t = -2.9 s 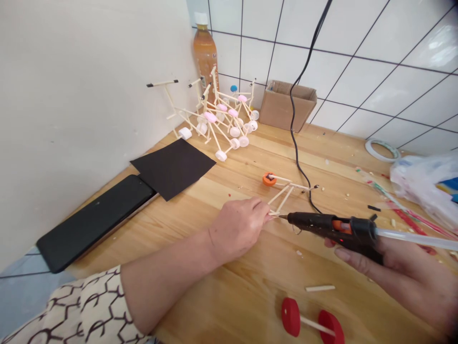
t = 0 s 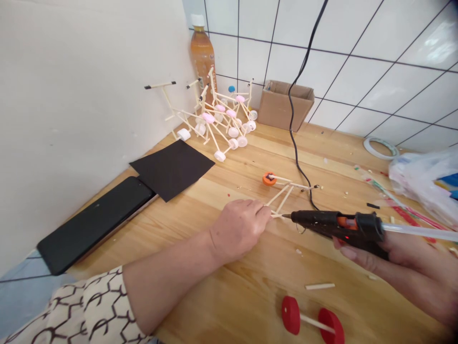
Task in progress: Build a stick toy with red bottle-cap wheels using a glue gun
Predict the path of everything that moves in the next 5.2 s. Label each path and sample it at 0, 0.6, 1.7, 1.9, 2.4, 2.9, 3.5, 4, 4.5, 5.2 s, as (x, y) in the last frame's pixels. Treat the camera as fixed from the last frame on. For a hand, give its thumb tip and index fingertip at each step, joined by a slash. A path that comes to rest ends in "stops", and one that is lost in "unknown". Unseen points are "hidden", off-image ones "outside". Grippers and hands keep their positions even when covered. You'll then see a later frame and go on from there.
black hot glue gun: (343, 227) (342, 226) (340, 226) (342, 224) (338, 221) (336, 212) (341, 215) (340, 218) (342, 217) (345, 216)
right hand: (347, 252)/(325, 220) (342, 250)/(320, 221) (344, 250)/(327, 226) (344, 249)/(322, 221) (337, 244)/(314, 215) (334, 233)/(310, 210) (344, 240)/(317, 211) (341, 246)/(319, 217) unknown

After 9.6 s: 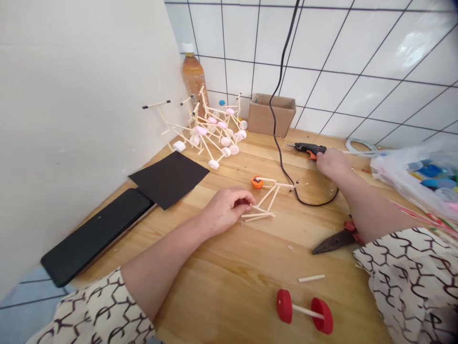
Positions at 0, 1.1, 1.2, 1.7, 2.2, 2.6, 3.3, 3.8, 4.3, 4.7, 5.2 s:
stick toy frame with red and orange cap wheel: (270, 196) (272, 194) (272, 194) (271, 194) (268, 197) (271, 214) (276, 224) (279, 224) (278, 218) stops
thin wooden stick: (258, 215) (255, 209) (256, 208) (254, 200) (251, 186) (255, 191) (261, 199) (261, 202) (259, 195) (258, 194) (256, 197)
left hand: (249, 208)/(254, 208) (249, 202)/(253, 203) (249, 202)/(253, 202) (250, 201)/(253, 195) (251, 195)/(251, 188) (255, 203)/(253, 199) (259, 217)/(258, 213) (260, 222)/(255, 217) (259, 216)/(256, 215) (256, 210)/(256, 210) (237, 208)/(238, 198)
right hand: (309, 151)/(313, 158) (293, 192)/(288, 181) (293, 189)/(288, 180) (294, 188)/(291, 177) (293, 193)/(287, 180) (297, 214)/(289, 211) (303, 230)/(295, 226) (304, 225)/(295, 222) (301, 214)/(299, 221) (300, 210)/(299, 225) (302, 209)/(304, 229)

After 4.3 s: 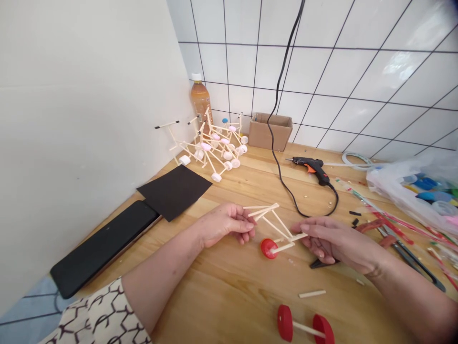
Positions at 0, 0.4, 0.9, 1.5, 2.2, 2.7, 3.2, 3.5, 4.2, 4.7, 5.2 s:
left hand: (259, 228)/(256, 227) (256, 222)/(256, 222) (238, 220)/(239, 210) (246, 210)/(246, 213) (251, 208)/(252, 209) (247, 212)/(252, 213) (245, 213)/(251, 214) (244, 212)/(248, 212) (240, 212)/(247, 211) stops
right hand: (299, 226)/(298, 233) (298, 223)/(299, 237) (300, 221)/(303, 242) (298, 207)/(302, 237) (290, 207)/(291, 211) (278, 201)/(274, 205) (275, 204)/(272, 207) (287, 208)/(286, 205) (271, 204)/(270, 213) (263, 205)/(265, 213) (260, 205)/(263, 213)

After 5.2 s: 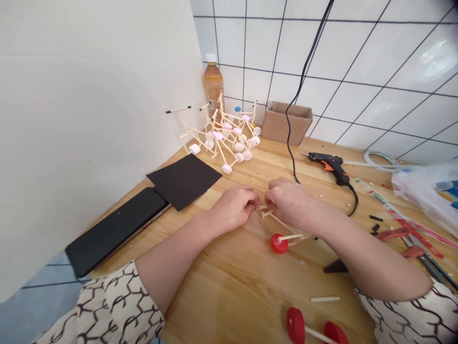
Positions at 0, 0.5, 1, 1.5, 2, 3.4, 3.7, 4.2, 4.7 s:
stick toy frame with red and orange cap wheel: (286, 228) (285, 230) (286, 225) (287, 224) (286, 220) (300, 228) stops
thin wooden stick: (262, 207) (261, 208) (269, 205) (270, 206) (272, 198) (265, 197) (303, 234) (303, 236) (303, 239)
left hand: (251, 204)/(260, 209) (252, 205)/(261, 209) (254, 205)/(261, 209) (255, 211)/(261, 211) (260, 198)/(262, 205) (255, 196)/(257, 199) (286, 228)/(294, 234) (285, 233)/(298, 235) (284, 240)/(301, 239)
right hand: (272, 202)/(274, 210) (270, 202)/(273, 210) (307, 213)/(309, 206) (319, 233)/(309, 230) (317, 229)/(306, 239) (313, 241)/(298, 219) stops

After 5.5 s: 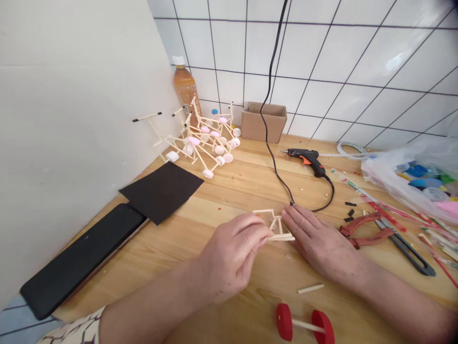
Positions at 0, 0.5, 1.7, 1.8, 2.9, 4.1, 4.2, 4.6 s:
left hand: (260, 241)/(277, 238) (259, 242)/(278, 239) (266, 239)/(278, 231) (267, 239)/(279, 232) (274, 240)/(282, 240) (275, 239)/(283, 235) (274, 238)/(283, 236) (271, 232)/(279, 232)
right hand: (296, 235)/(281, 216) (295, 235)/(281, 216) (292, 232)/(282, 214) (293, 234)/(285, 213) (286, 244)/(282, 228) (285, 240)/(275, 235) (286, 240)/(275, 237) (283, 245)/(275, 237)

